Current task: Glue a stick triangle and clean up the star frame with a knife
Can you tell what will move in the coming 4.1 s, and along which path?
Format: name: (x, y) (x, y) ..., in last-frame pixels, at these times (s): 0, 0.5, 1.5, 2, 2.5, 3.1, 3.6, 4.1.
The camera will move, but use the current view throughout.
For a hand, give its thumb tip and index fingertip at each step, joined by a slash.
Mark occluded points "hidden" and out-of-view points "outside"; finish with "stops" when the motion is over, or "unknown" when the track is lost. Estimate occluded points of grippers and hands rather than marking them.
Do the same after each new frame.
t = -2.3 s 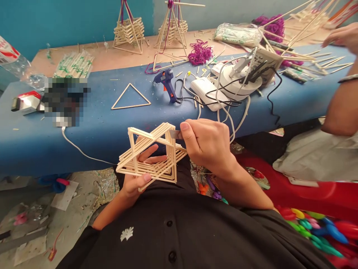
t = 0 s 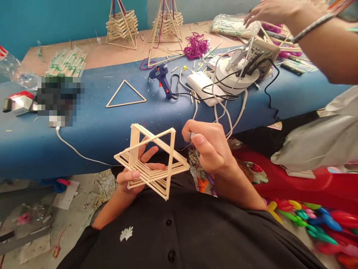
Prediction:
wooden stick star frame: (152, 160) (151, 161) (150, 156) (151, 156) (151, 156) (149, 158) (151, 156) (146, 156)
utility knife: (193, 138) (179, 140) (194, 134) (232, 127) (186, 137) (183, 139) (185, 136) (211, 131)
left hand: (139, 172)/(151, 137) (136, 171)/(149, 144) (145, 169)/(145, 138) (144, 169)/(147, 137) (145, 174)/(149, 156) (147, 179)/(150, 179) (144, 175)/(148, 152) (139, 173)/(141, 139)
right hand: (186, 134)/(188, 146) (180, 125)/(190, 143) (176, 130)/(172, 134) (208, 125)/(224, 139) (180, 138)/(188, 141) (174, 141)/(192, 146) (175, 138)/(191, 142) (179, 136)/(191, 129)

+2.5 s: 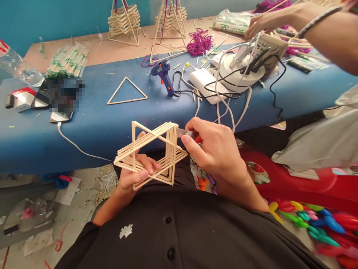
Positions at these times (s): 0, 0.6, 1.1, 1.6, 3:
wooden stick star frame: (152, 153) (150, 155) (152, 154) (147, 153) (165, 161)
utility knife: (188, 134) (184, 136) (187, 134) (213, 128) (198, 144)
left hand: (146, 171)/(150, 153) (147, 177)/(151, 176) (144, 172)/(149, 149) (139, 170)/(142, 137) (146, 164)/(157, 166)
right hand: (181, 136)/(190, 139) (176, 138)/(194, 144) (176, 136)/(192, 140) (181, 133)/(192, 127) (175, 147)/(171, 137)

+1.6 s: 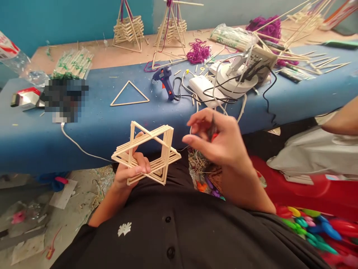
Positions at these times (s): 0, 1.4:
wooden stick star frame: (148, 152) (165, 160)
utility knife: (211, 129) (197, 144)
left hand: (141, 168)/(144, 137) (147, 162)/(157, 165)
right hand: (181, 133)/(192, 128) (175, 147)/(171, 138)

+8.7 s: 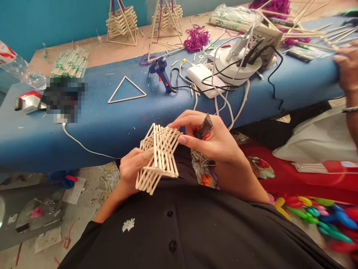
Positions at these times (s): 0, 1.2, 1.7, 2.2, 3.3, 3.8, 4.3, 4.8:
wooden stick star frame: (158, 157) (154, 150) (154, 142) (149, 150) (153, 156) (154, 153) (156, 154) (159, 147)
utility knife: (205, 129) (194, 133) (197, 126) (187, 127) hidden (180, 133) (204, 116) (192, 125)
left hand: (160, 166)/(156, 148) (157, 168)/(154, 156) (124, 193)/(145, 155) (148, 167)/(141, 170) (147, 169)/(140, 173) (150, 166)/(145, 170) (152, 168)/(145, 172) (128, 169)/(146, 153)
right hand: (173, 140)/(168, 131) (168, 153)/(165, 126) (168, 136)/(178, 135) (189, 119)/(186, 135) unknown

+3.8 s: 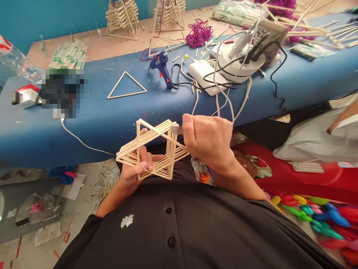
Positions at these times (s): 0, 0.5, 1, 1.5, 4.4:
wooden stick star frame: (154, 149) (155, 151) (158, 143) (155, 148) (152, 149)
utility knife: (180, 130) (205, 112) (192, 122) (178, 133) (207, 132)
left hand: (149, 162)/(144, 166) (151, 164)/(144, 168) (127, 165)/(145, 149) (153, 173)/(147, 156) (154, 166)/(160, 155)
right hand: (182, 116)/(187, 136) (191, 109)/(190, 120) (177, 120)/(172, 127) (182, 119)/(187, 138) (176, 134)/(178, 132)

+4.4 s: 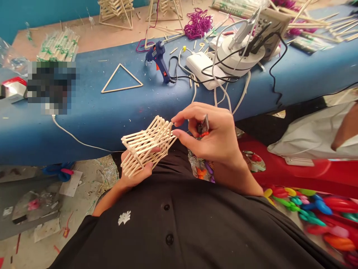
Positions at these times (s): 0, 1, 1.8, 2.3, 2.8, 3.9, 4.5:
wooden stick star frame: (149, 145) (153, 147) (154, 146) (155, 148) (162, 151) (156, 145) (162, 150)
utility knife: (204, 127) (201, 118) (195, 115) (238, 121) (218, 131) (184, 140) (182, 139)
left hand: (151, 162)/(157, 151) (154, 162)/(157, 151) (144, 149)/(144, 147) (142, 147)/(145, 146) (145, 144)/(153, 145) (161, 162)/(149, 127) (163, 157)/(160, 154)
right hand: (172, 129)/(175, 128) (179, 130)/(180, 132) (175, 127)/(177, 126) (206, 127)/(212, 122) (175, 143)/(175, 137) (150, 154)/(149, 135) (171, 147)/(178, 141)

